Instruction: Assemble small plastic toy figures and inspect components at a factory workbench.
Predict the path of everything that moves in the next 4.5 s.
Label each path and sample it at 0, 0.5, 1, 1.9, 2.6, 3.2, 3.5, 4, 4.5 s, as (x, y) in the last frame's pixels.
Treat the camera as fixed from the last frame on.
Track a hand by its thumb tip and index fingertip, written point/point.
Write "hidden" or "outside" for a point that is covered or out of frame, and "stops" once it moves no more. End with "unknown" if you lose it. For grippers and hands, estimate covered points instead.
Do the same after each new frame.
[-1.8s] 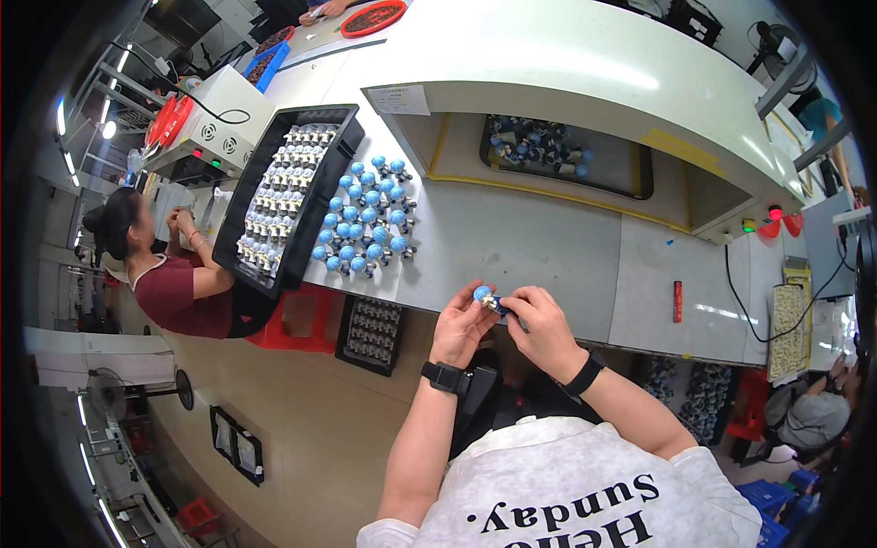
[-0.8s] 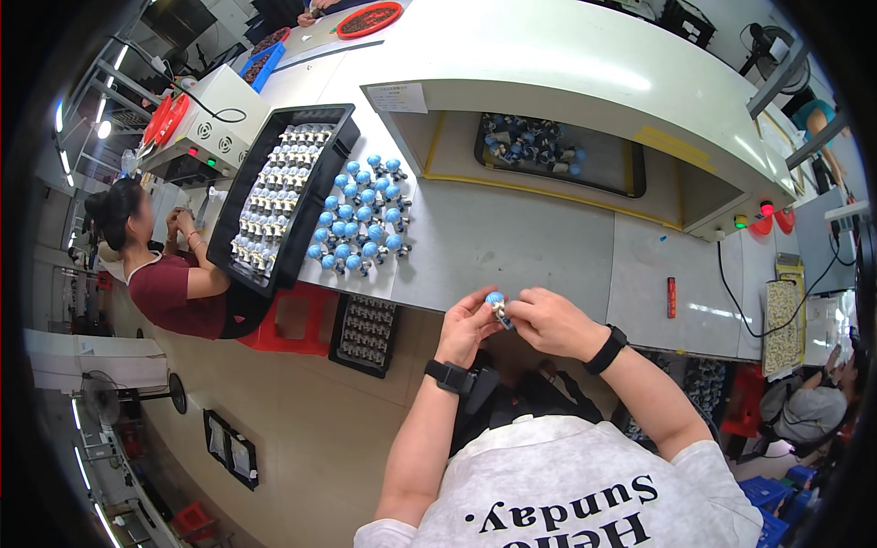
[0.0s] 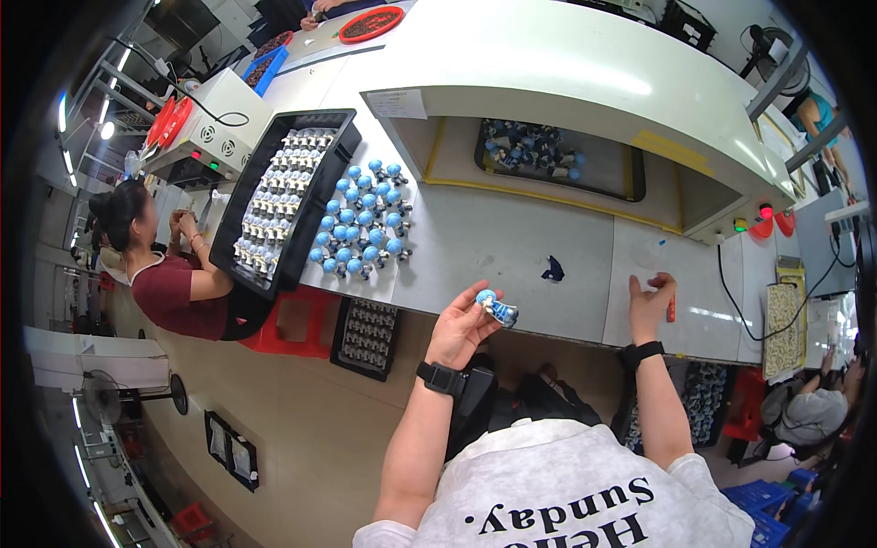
blue-headed toy figure: (496, 307) (499, 302) (501, 303) (438, 255) (520, 306) (693, 320) stops
white glue bottle with blue tip: (647, 252) (648, 252) (617, 265) (661, 272) stops
left hand: (480, 302)/(486, 283) (482, 300)/(484, 283) (486, 301)/(488, 284) (429, 255)/(426, 237) (509, 292)/(514, 280) (566, 308)/(568, 297) (543, 229)/(545, 222) (555, 174)/(557, 164) (583, 173)/(584, 161)
right hand: (629, 280)/(653, 269) (637, 257)/(657, 246) (607, 278)/(615, 262) (649, 271)/(664, 265) (536, 331)/(549, 298) (687, 321)/(698, 314) (694, 324)/(717, 319) (668, 414)/(683, 411) (646, 363)/(650, 355)

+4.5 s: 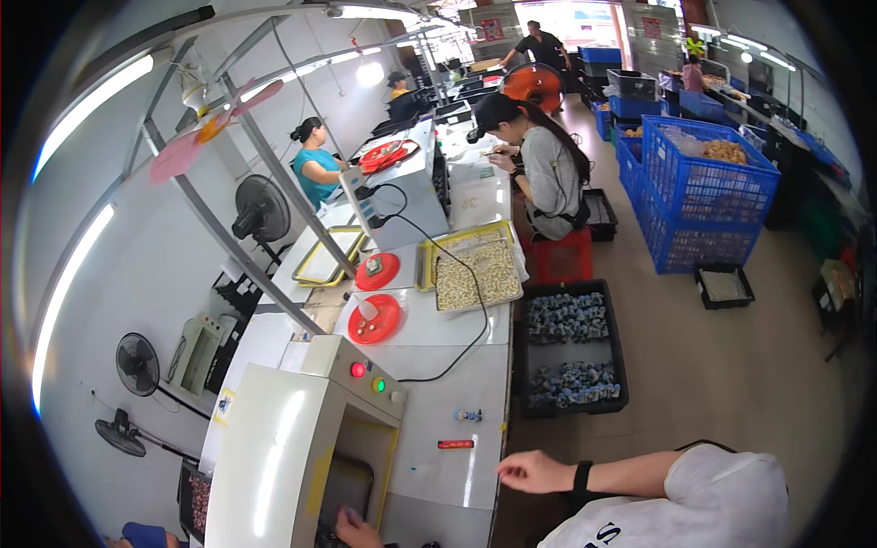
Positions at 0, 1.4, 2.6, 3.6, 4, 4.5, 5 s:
white glue bottle with blue tip: (425, 467) (425, 467) (425, 467) (425, 467) (430, 464) (443, 533) outside
left hand: (353, 512)/(344, 507) outside/(419, 544) outside/(420, 547) outside outside outside/(420, 540) outside/(424, 547)
right hand: (504, 478)/(499, 471) (449, 538)/(440, 536) outside/(438, 545) (446, 473)/(442, 445) (435, 475)/(428, 457) (466, 519)/(451, 511) (480, 537)/(468, 527)

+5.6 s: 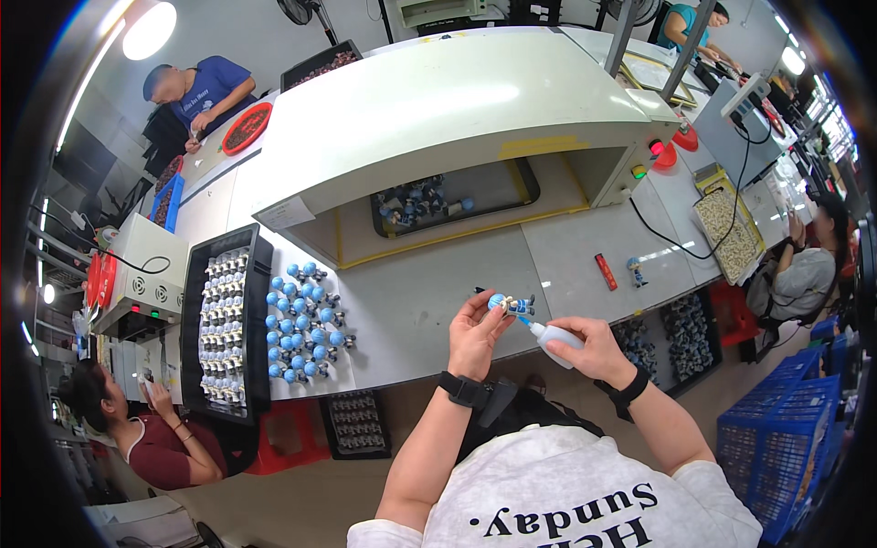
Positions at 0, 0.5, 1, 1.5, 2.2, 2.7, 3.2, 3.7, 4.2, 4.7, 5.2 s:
white glue bottle with blue tip: (555, 341) (556, 343) (554, 342) (575, 285) (588, 263) stops
blue-headed toy figure: (511, 306) (512, 306) (513, 305) (496, 307) (494, 319) (515, 320) (516, 324) stops
left hand: (498, 306)/(494, 293) (501, 307)/(497, 293) (502, 308)/(497, 295) (480, 307)/(480, 293) (478, 314)/(482, 294) (509, 330)/(506, 293) (511, 334)/(510, 297) stops
right hand: (552, 345)/(552, 327) (552, 344)/(552, 329) (548, 339)/(553, 330) (572, 299)/(569, 280) (575, 285)/(586, 265) (531, 333)/(534, 324) (531, 339)/(534, 329) stops

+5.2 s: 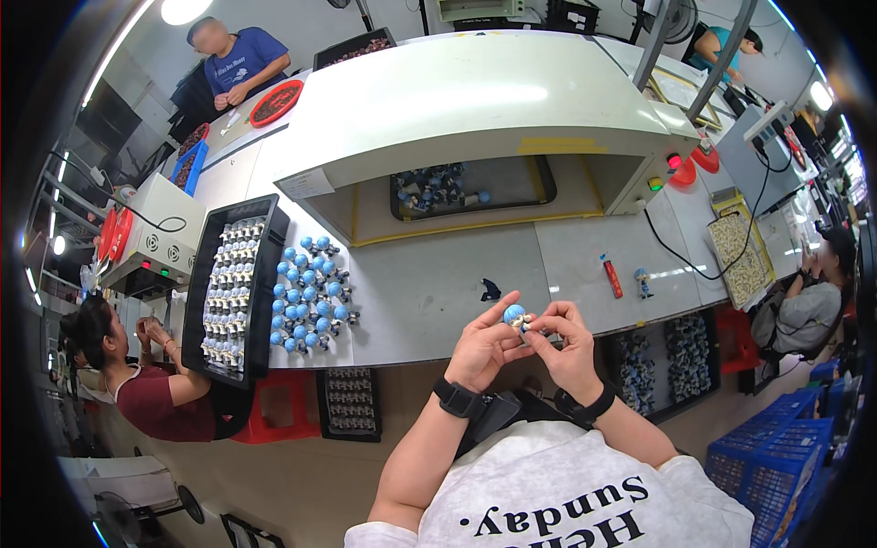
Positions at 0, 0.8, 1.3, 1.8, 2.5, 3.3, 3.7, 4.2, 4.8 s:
blue-headed toy figure: (522, 321) (522, 322) (520, 323) (518, 324) (517, 326) (446, 334) (340, 338) stops
blue-headed toy figure: (477, 199) (477, 199) (477, 199) (477, 199) (477, 199) (477, 199) (477, 199) (477, 199) (487, 253)
left hand: (513, 327)/(516, 295) (513, 329)/(516, 298) (512, 330)/(515, 299) (509, 331)/(513, 300) (510, 335)/(513, 297) (448, 331)/(438, 312) (350, 340)/(332, 331) (349, 346)/(319, 339) (393, 355)/(381, 340)
right hand: (531, 335)/(533, 326) (529, 338)/(533, 328) (529, 338)/(532, 330) (528, 340)/(531, 331) (528, 339)/(533, 328) (517, 337)/(517, 328) (493, 338)/(491, 330) (491, 272)/(491, 262) (494, 204)/(491, 196)

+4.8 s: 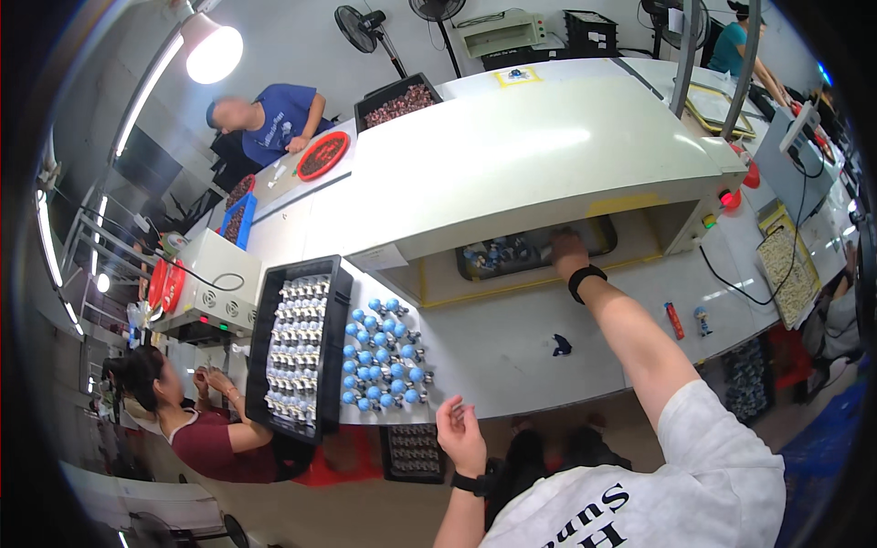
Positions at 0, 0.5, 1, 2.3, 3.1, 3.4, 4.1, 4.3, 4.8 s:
blue-headed toy figure: (557, 308) (568, 362) (581, 362) (579, 369) (577, 373) (576, 374) (580, 373) stops
left hand: (469, 410)/(457, 397) (552, 350)/(564, 337) (569, 365)/(570, 346) (566, 374)/(565, 357) (562, 375)/(567, 354) (562, 376)/(566, 355) (567, 376)/(566, 361) stops
right hand: (557, 253)/(553, 244) (580, 356)/(578, 347) (597, 380)/(592, 364) (595, 383)/(590, 365) (591, 392)/(591, 370) (592, 392)/(590, 371) (597, 381)/(590, 369) (595, 382)/(593, 368) (597, 383)/(601, 365)

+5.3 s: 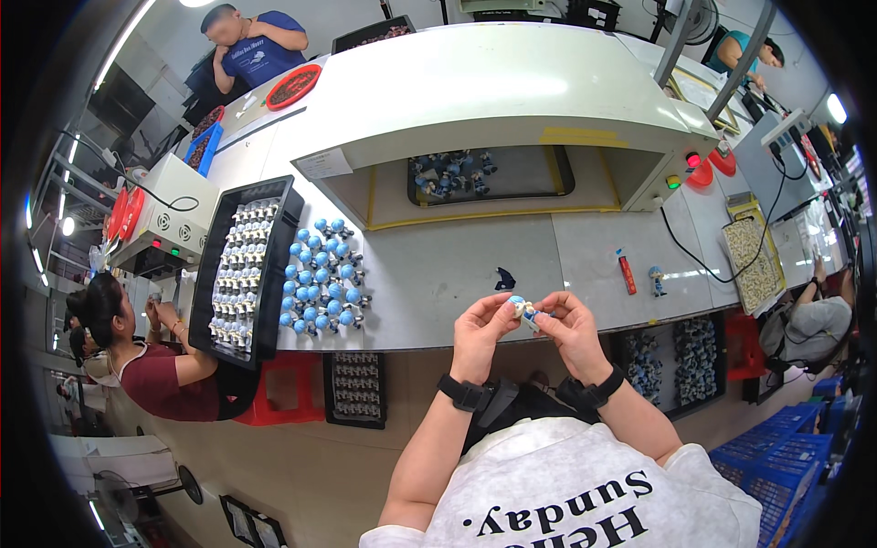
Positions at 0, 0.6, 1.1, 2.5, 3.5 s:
blue-headed toy figure: (525, 311) (520, 314) (515, 313) (532, 314) (369, 256)
left hand: (509, 305)/(512, 295) (499, 303)/(507, 292) (493, 300)/(501, 290) (516, 305)/(516, 295) (375, 260)/(365, 247)

